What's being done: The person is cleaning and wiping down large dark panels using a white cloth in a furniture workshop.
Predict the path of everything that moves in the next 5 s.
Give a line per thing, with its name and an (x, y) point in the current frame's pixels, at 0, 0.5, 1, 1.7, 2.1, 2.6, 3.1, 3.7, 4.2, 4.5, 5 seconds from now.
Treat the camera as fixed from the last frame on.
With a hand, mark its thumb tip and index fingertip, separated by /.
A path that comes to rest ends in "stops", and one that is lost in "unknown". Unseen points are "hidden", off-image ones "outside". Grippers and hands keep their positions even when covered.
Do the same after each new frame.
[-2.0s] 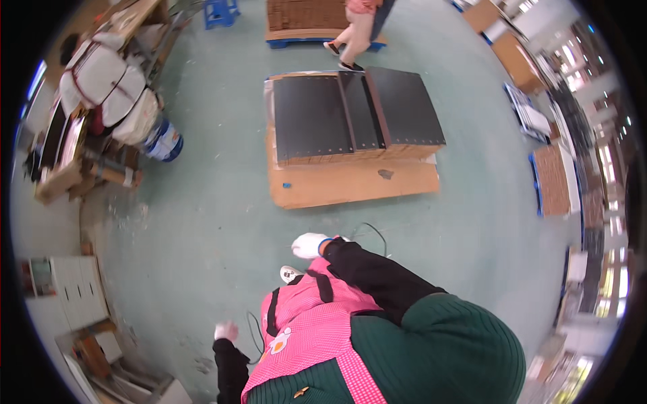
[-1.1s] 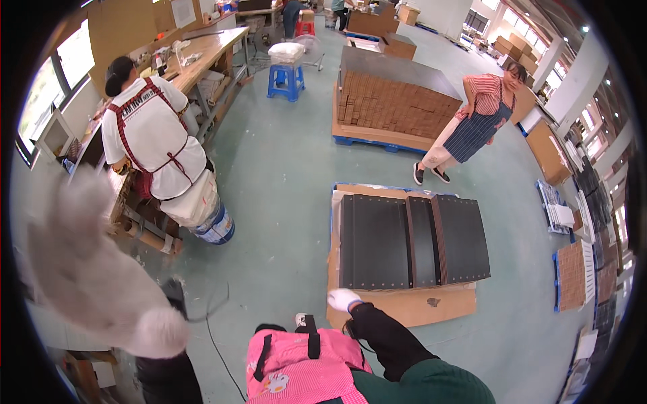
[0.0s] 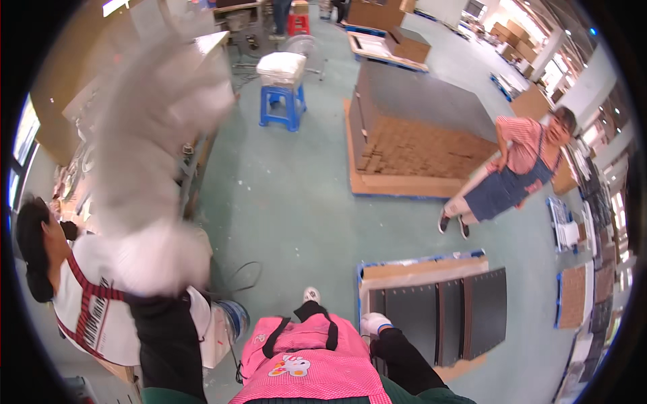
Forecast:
left hand: (159, 122)/(191, 61) (246, 147)/(248, 154) (288, 95)/(285, 102) (303, 81)/(305, 79) (319, 80)/(323, 84) (354, 79)/(369, 73) (353, 83)/(365, 80) (352, 83)/(364, 81) (347, 83)/(363, 83) (349, 82)/(364, 83) (352, 80)/(361, 78)
right hand: (360, 320)/(362, 321) (357, 220)/(357, 225) (371, 155)/(365, 171) (382, 152)/(373, 153) (347, 148)/(341, 143) (360, 113)/(377, 121) (363, 117)/(377, 118) (363, 117)/(379, 120) (361, 117)/(378, 121) (363, 118)/(379, 122) (369, 119)/(379, 131)

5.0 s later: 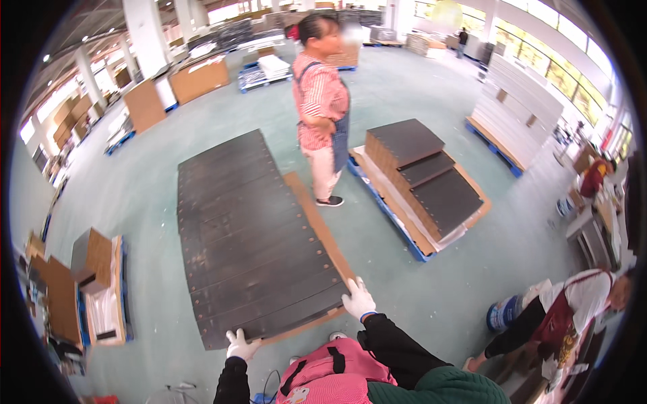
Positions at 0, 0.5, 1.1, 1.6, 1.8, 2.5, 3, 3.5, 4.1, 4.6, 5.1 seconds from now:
white cloth: hidden hidden hidden hidden hidden (466, 398) (387, 362) (348, 283) (197, 316) (373, 272) (293, 292)
left hand: (261, 343)/(240, 331) (330, 357)/(318, 355) (385, 375)/(382, 370) outside outside (446, 376)/(458, 372) (369, 342)/(386, 334) (266, 369)/(261, 364) (221, 340)/(207, 319) (226, 348)/(202, 316) (232, 346)/(204, 331)
right hand: (343, 299)/(351, 280) (417, 386)/(416, 385) unknown

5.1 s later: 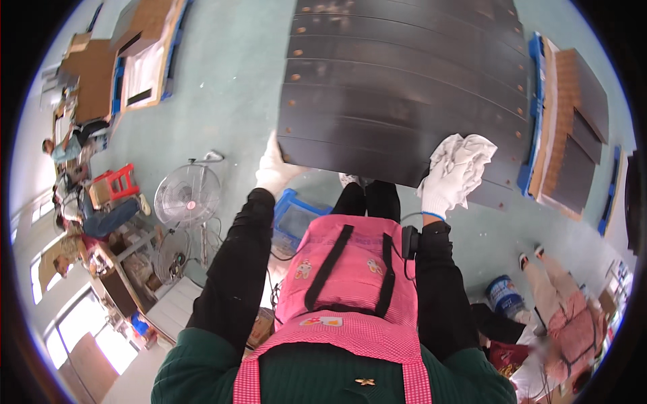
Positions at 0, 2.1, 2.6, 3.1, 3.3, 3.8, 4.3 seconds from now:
white cloth: (461, 162) (250, 91) (343, 28) (556, 131) (442, 7) (347, 8) (543, 70)
left hand: (312, 165)/(276, 126) (298, 122)/(286, 116) (312, 55)/(304, 38) (293, 59)/(280, 43) (304, 58)/(286, 43) (300, 29)/(290, 13) (296, 33)/(272, 23)
right hand: (448, 158)/(469, 148) (237, 99)/(246, 93) (337, 51)/(341, 29) (558, 125)/(556, 126) (435, 14)/(439, 5) (353, 33)/(354, 12) (548, 61)/(548, 61)

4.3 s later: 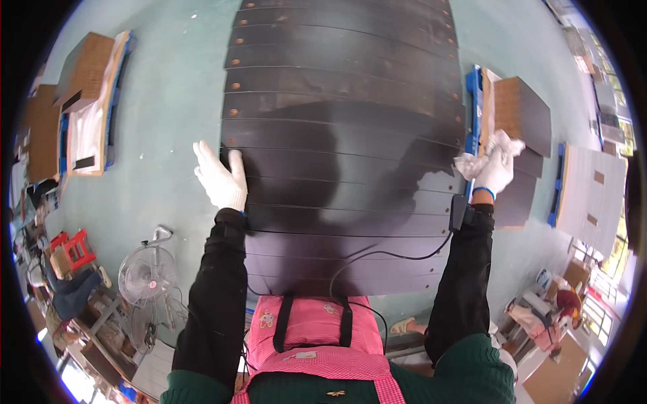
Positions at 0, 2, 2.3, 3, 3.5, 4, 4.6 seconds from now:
white cloth: (489, 155) (408, 98) (423, 125) (459, 166) (451, 160) (461, 173) (377, 167)
left hand: (236, 153)/(210, 140) (254, 144)/(248, 120) (243, 145)/(240, 121) (247, 141)/(243, 118) (245, 142)/(238, 119) (250, 144)/(245, 122) (239, 139)/(230, 120)
right hand: (496, 146)/(497, 142) (393, 121)/(405, 103) (409, 146)/(422, 127) (453, 177)/(461, 165) (433, 179)/(454, 157) (446, 170)/(458, 156) (362, 205)/(376, 177)

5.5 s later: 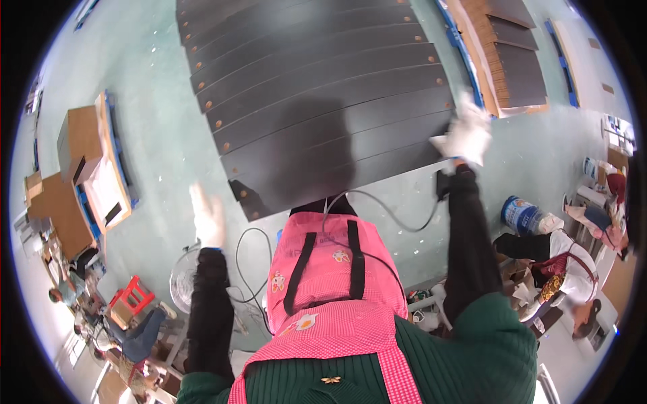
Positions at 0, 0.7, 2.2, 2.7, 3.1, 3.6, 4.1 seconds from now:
white cloth: (463, 123) (319, 100) (276, 56) (229, 20) outside (263, 3) outside
left hand: (216, 197)/(196, 184) (230, 196)/(252, 202) (155, 12)/(157, 5) outside outside outside outside
right hand: (444, 134)/(462, 109) (279, 106)/(300, 95) (271, 54)/(288, 48) (225, 18)/(241, 10) outside outside outside

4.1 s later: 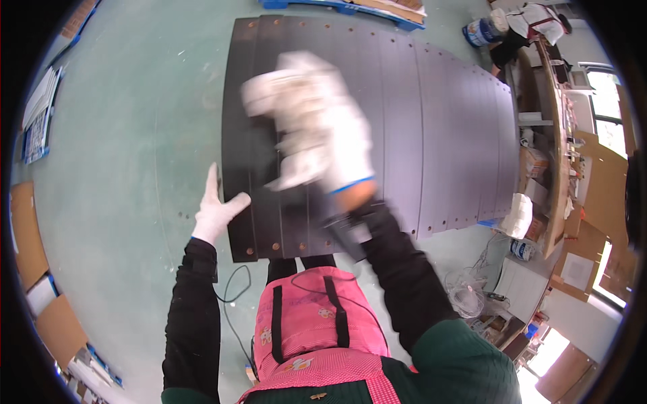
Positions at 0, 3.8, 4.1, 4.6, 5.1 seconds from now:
white cloth: (293, 116) (300, 46) (396, 142) (382, 143) (367, 91)
left hand: (250, 197)/(222, 164) (230, 125)/(192, 125) (258, 107)/(210, 103) (258, 108)/(213, 108) (249, 112)/(206, 107)
right hand: (323, 118)/(317, 102) (324, 85)/(304, 60) (409, 134)/(389, 124) (370, 170)/(374, 132) (365, 106)/(370, 86)

